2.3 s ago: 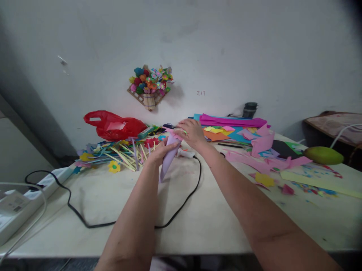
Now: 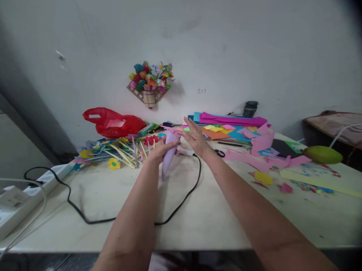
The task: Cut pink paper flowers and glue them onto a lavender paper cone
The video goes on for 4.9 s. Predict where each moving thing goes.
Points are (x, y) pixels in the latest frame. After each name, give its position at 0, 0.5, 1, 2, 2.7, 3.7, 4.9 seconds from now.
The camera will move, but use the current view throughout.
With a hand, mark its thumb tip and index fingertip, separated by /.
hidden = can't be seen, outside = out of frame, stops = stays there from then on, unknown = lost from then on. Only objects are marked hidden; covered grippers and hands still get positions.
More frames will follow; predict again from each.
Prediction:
lavender paper cone with pink flower rim: (169, 151) (169, 150) (169, 151) (170, 152) (170, 152) (171, 151) (170, 141)
left hand: (179, 142)/(175, 137) (179, 142)/(175, 137) (179, 142)/(175, 136) (177, 141)/(177, 139) (177, 141)/(178, 139) (177, 139)/(177, 139) (170, 135)/(170, 133)
right hand: (183, 134)/(175, 130) (180, 133)/(174, 130) (176, 136)/(171, 130) (183, 138)/(179, 131) (184, 139)/(179, 131) (187, 140)/(180, 129) (167, 159)/(170, 157)

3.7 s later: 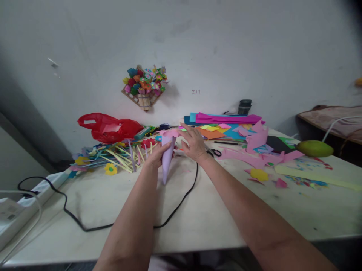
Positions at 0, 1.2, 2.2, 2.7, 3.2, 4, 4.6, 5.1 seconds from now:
lavender paper cone with pink flower rim: (167, 154) (166, 143) (171, 142) (174, 145) stops
left hand: (172, 141)/(173, 141) (165, 137)/(166, 135) (179, 147)/(170, 140) (182, 152)/(174, 145) (183, 153)/(175, 147) (182, 152)/(176, 146) (180, 152)/(173, 145) (180, 151)/(172, 144)
right hand: (183, 141)/(175, 131) (164, 161)/(167, 159) (196, 126)/(193, 128) (185, 135)/(184, 138) (182, 138)/(182, 140) stops

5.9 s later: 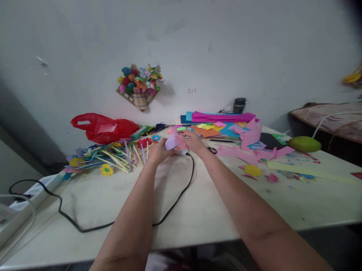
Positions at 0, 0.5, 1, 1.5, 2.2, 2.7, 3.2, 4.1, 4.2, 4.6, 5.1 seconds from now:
lavender paper cone with pink flower rim: (170, 143) (170, 142) (169, 142) (169, 142) (164, 147) (167, 150) (167, 150) (166, 150) (166, 150) (162, 142) (161, 138)
left hand: (177, 151)/(167, 141) (174, 149)/(165, 139) (173, 149)/(164, 140) (174, 149)/(165, 139) (173, 142)/(170, 139) (172, 142)/(173, 143) (173, 145)/(173, 146) (174, 144)/(172, 144) (174, 145)/(173, 144) (172, 139)/(163, 133) (169, 137)/(159, 132)
right hand: (177, 137)/(177, 139) (179, 136)/(179, 138) (177, 136)/(177, 138) (178, 138)/(175, 137) (185, 130)/(183, 122) (181, 137)/(176, 127) (182, 136)/(174, 132) (182, 140)/(174, 127) (183, 139)/(175, 126) (185, 141)/(181, 122) (171, 157)/(167, 146)

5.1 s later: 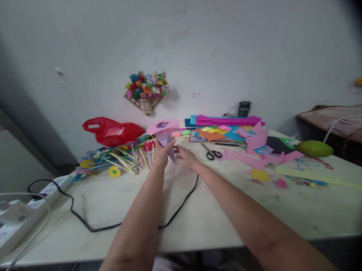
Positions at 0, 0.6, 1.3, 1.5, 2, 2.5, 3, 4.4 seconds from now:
lavender paper cone with pink flower rim: (166, 142) (167, 142) (168, 143) (169, 142) (166, 144) (171, 145) (171, 147) (174, 147)
left hand: (174, 141)/(165, 135) (174, 139)/(169, 138) (175, 140)/(170, 138) (176, 140)/(171, 139) (175, 140)/(169, 139) (180, 142)/(174, 141) (182, 143)/(174, 143) (182, 146)/(177, 145)
right hand: (177, 160)/(172, 149) (173, 160)/(175, 158) (169, 162)/(171, 160) (169, 162)/(172, 160) (186, 148)/(183, 135) (187, 142)/(177, 128) (187, 141)/(180, 130) (185, 138)/(185, 136)

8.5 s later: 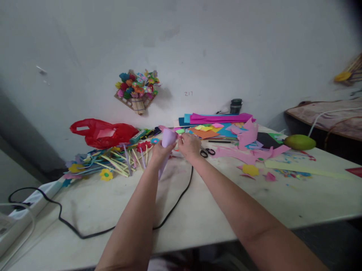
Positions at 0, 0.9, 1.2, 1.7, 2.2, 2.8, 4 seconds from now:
lavender paper cone with pink flower rim: (167, 145) (167, 153) stops

